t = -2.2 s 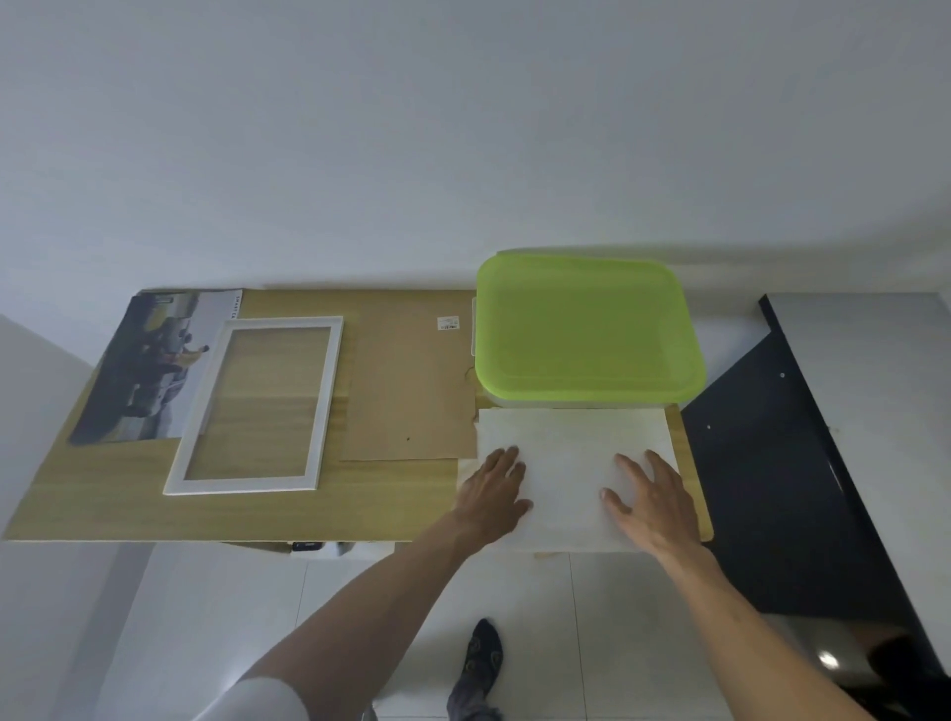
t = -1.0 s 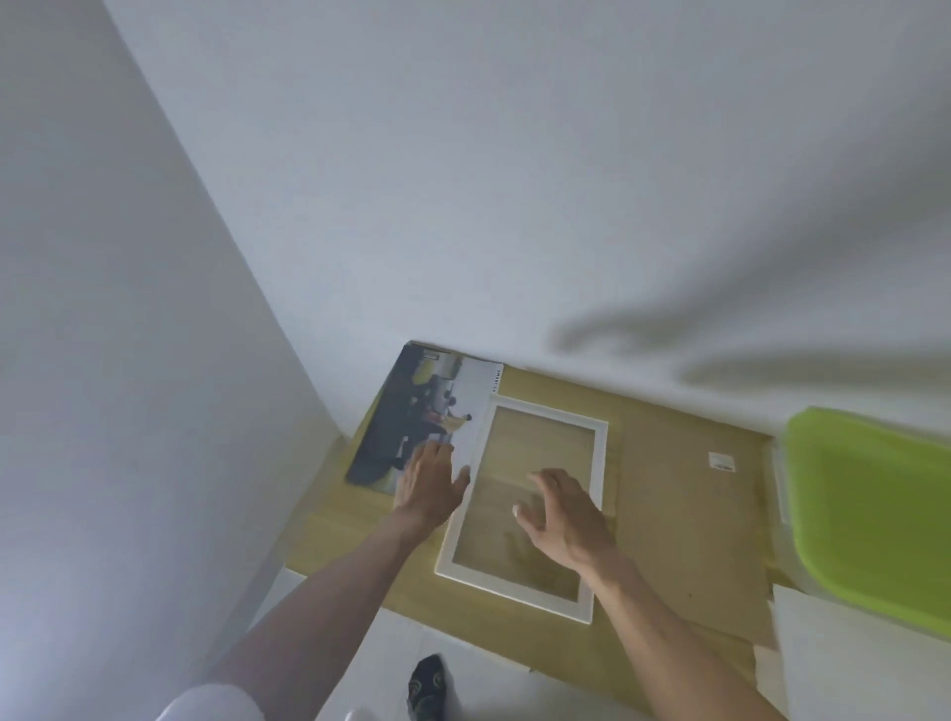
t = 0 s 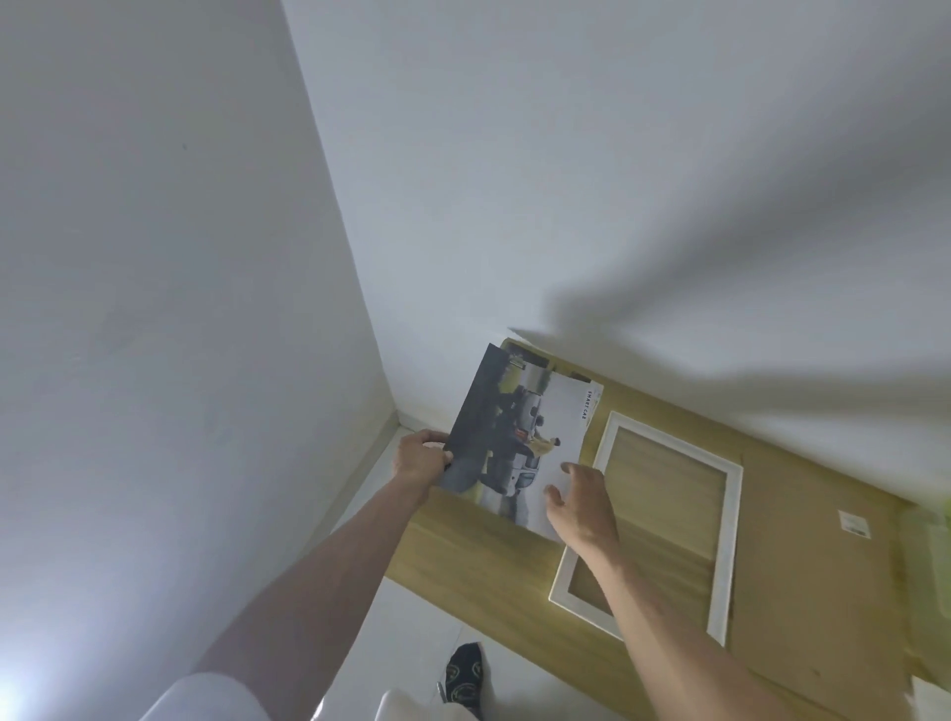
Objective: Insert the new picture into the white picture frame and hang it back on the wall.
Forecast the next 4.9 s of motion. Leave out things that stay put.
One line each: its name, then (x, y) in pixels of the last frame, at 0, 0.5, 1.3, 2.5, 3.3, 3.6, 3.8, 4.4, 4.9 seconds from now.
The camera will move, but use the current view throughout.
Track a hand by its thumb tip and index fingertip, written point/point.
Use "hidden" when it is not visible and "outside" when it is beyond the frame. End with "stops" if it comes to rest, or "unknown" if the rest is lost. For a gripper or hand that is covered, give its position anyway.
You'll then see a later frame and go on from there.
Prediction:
large double-sided car picture: (522, 439) (562, 468) (651, 538) (655, 539) (647, 532) (647, 532) (647, 532) hidden hidden
large brown backing board: (817, 587) (817, 587) (817, 587) (817, 587) (820, 582) (821, 586) (801, 571) (651, 526) (653, 535)
left hand: (445, 459)/(451, 443) (489, 479)/(496, 459) (591, 569)/(586, 502) (656, 530)/(638, 499) (809, 623)/(760, 566) (779, 591)/(749, 558) (749, 562)/(738, 538) (590, 535)/(587, 507) (577, 540)/(588, 512)
right hand: (550, 485)/(563, 464) (625, 500)/(633, 480) (731, 588)/(742, 554) (785, 589)/(797, 565) (886, 665)/(910, 647) (891, 671)/(915, 656) (858, 648)/(885, 631) (695, 611)/(725, 582) (692, 624)/(724, 597)

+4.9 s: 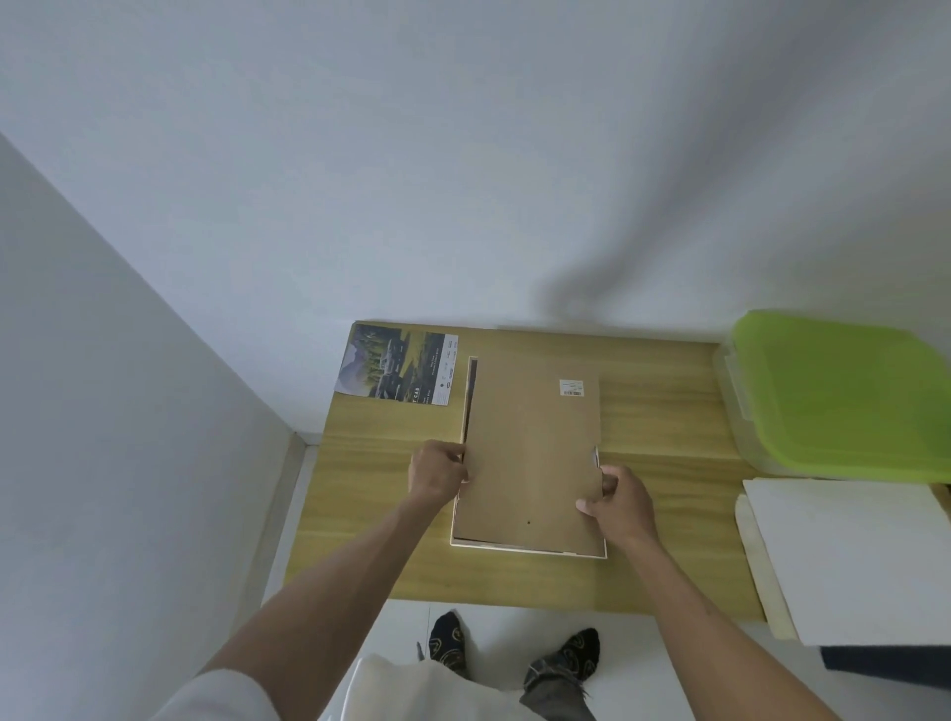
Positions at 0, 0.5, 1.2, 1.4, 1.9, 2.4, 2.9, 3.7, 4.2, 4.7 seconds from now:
large white picture frame: (530, 456) (530, 456) (525, 459) (525, 459) (525, 459) (525, 459) (525, 459) (539, 446) (593, 396) (737, 397)
large brown backing board: (530, 450) (527, 457) (525, 460) (524, 460) (525, 459) (525, 459) (525, 459) (539, 446) (602, 397) hidden
left hand: (461, 482)/(466, 454) (473, 488)/(457, 438) (487, 498)/(463, 414) (490, 501)/(471, 407) (488, 494)/(491, 387) (515, 447)/(499, 369) (516, 446)/(499, 368) (489, 406)/(476, 396) (552, 357)/(522, 370) (874, 345)/(805, 293)
right hand: (576, 510)/(597, 477) (572, 508)/(592, 459) (564, 522)/(569, 427) (565, 523)/(560, 416) (565, 521)/(557, 405) (525, 451)/(545, 370) (524, 454)/(543, 374) (591, 430)/(605, 429) (664, 344)/(677, 324) (866, 217)/(854, 176)

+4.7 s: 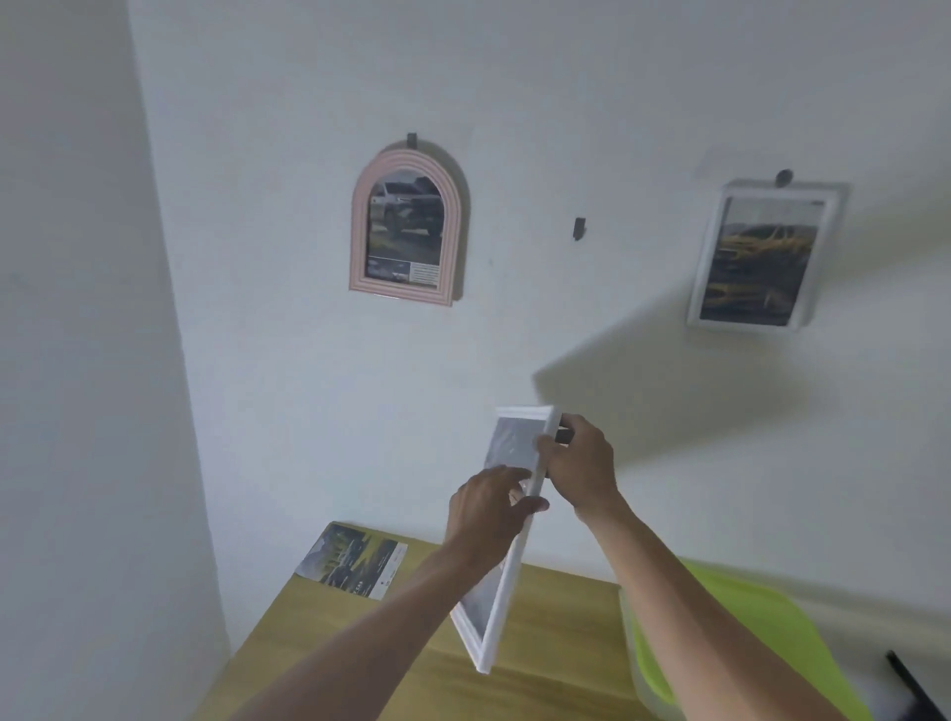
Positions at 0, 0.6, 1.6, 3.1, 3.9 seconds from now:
large white picture frame: (505, 528) (552, 403) (554, 325) (562, 317) (566, 316)
large double-sided car picture: (501, 520) (550, 405) (555, 327) (563, 318) (566, 315)
left hand: (548, 495)/(531, 473) (491, 318)/(490, 301) (504, 257)/(501, 240) (513, 254)/(509, 239) (520, 249)/(499, 227)
right hand: (540, 439)/(541, 425) (639, 327)/(635, 310) (627, 259)/(640, 240) (626, 269)/(638, 256) (642, 267)/(663, 249)

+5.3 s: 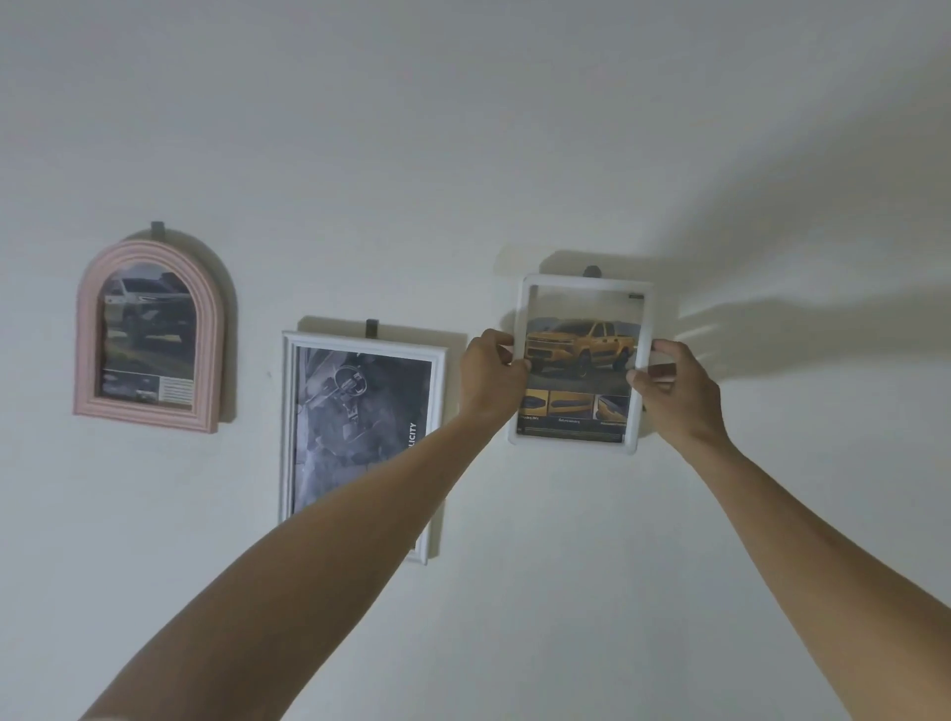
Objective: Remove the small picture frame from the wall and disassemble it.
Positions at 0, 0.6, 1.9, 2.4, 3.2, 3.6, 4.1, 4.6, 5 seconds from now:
small white picture frame: (581, 363) (476, 511) outside outside outside outside outside outside outside
yellow truck picture with safety page on reverse: (581, 364) (476, 511) outside hidden hidden hidden hidden hidden hidden
left hand: (521, 358)/(512, 343) (417, 510)/(410, 492) outside outside outside outside outside outside outside
right hand: (633, 372)/(644, 348) (528, 521)/(544, 487) outside outside outside outside outside outside outside

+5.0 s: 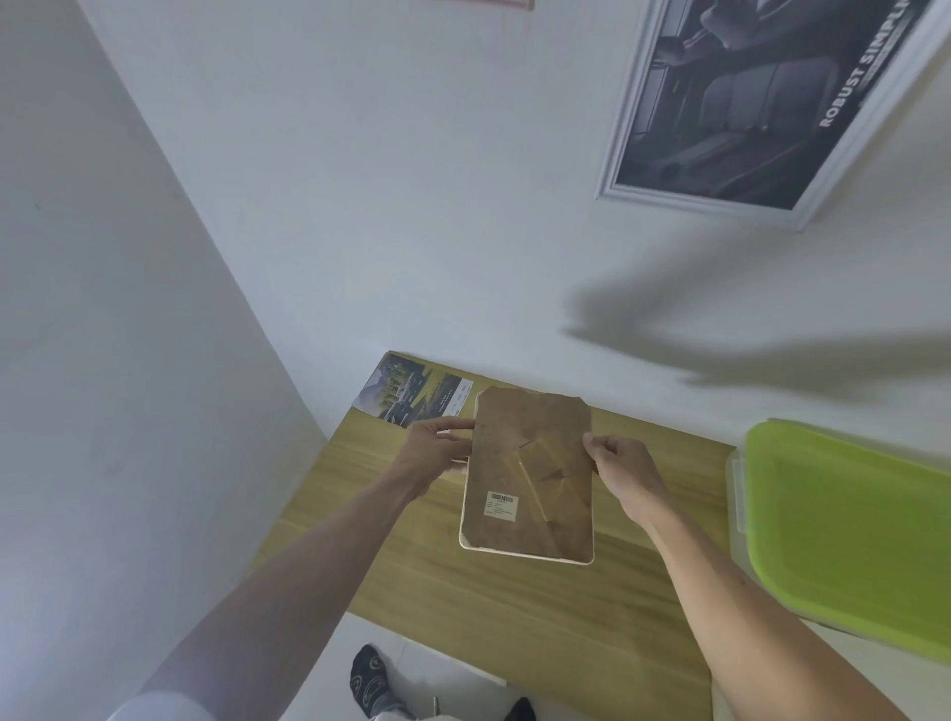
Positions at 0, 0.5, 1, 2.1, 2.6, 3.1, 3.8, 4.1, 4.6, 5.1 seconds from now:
small white picture frame: (528, 479) (527, 483) (506, 476) (492, 509) (512, 512) (499, 520) stops
yellow truck picture with safety page on reverse: hidden hidden (468, 473) (492, 509) (512, 512) (499, 519) (492, 514) stops
small taped brown backing board: (529, 476) (529, 480) (537, 472) (658, 512) stops
left hand: (483, 451)/(483, 431) (478, 458)/(479, 431) (463, 452)/(460, 427) (449, 481)/(449, 456) (469, 484)/(468, 458) (455, 482)/(462, 462) (467, 525)/(449, 476) (469, 532)/(450, 477) (468, 530)/(466, 488) (461, 539)/(464, 492)
right hand: (582, 432)/(577, 457) (575, 467)/(583, 477) (583, 452)/(584, 455) (697, 512)/(700, 496) (645, 527)/(673, 498) (555, 536)/(563, 522) (511, 536)/(543, 520) (507, 533)/(542, 519) (509, 537)/(543, 523) (504, 531)/(536, 523)

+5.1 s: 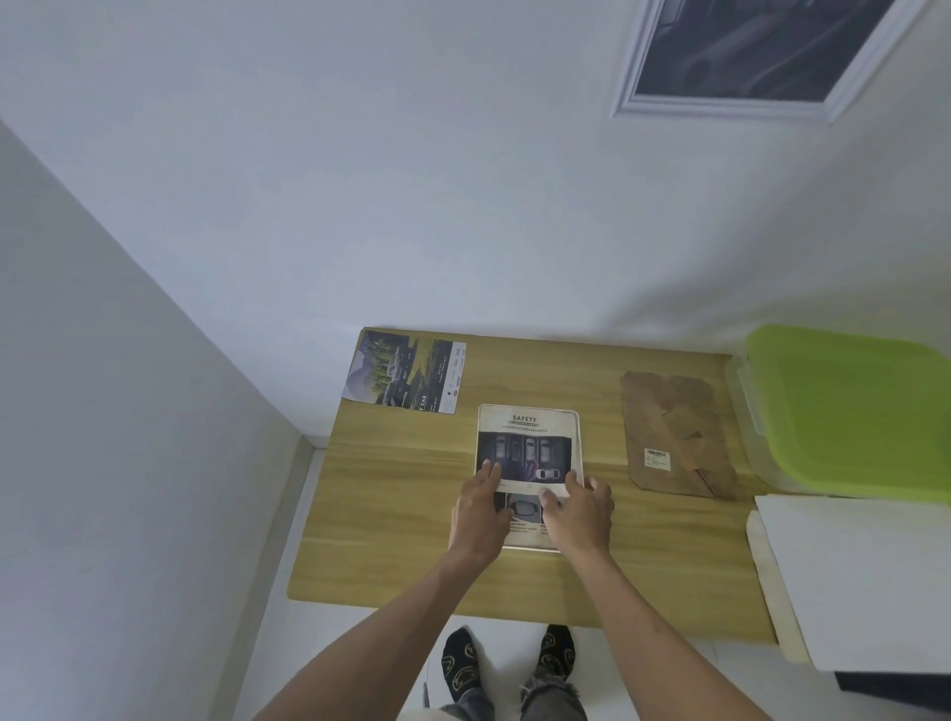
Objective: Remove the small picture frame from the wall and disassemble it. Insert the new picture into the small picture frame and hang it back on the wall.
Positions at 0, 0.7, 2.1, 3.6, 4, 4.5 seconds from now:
yellow truck picture with safety page on reverse: (528, 474) (539, 466) (795, 567) (810, 519) (810, 519) hidden
left hand: (506, 509)/(495, 461) (497, 474)/(486, 453) (795, 585)/(779, 542) (439, 416)/(429, 396) (397, 399)/(383, 365) (396, 432)/(381, 405)
right hand: (546, 491)/(571, 473) (577, 487)/(576, 474) (885, 588)/(887, 553) (498, 415)/(499, 384) (422, 398)/(431, 361) (431, 411)/(429, 400)

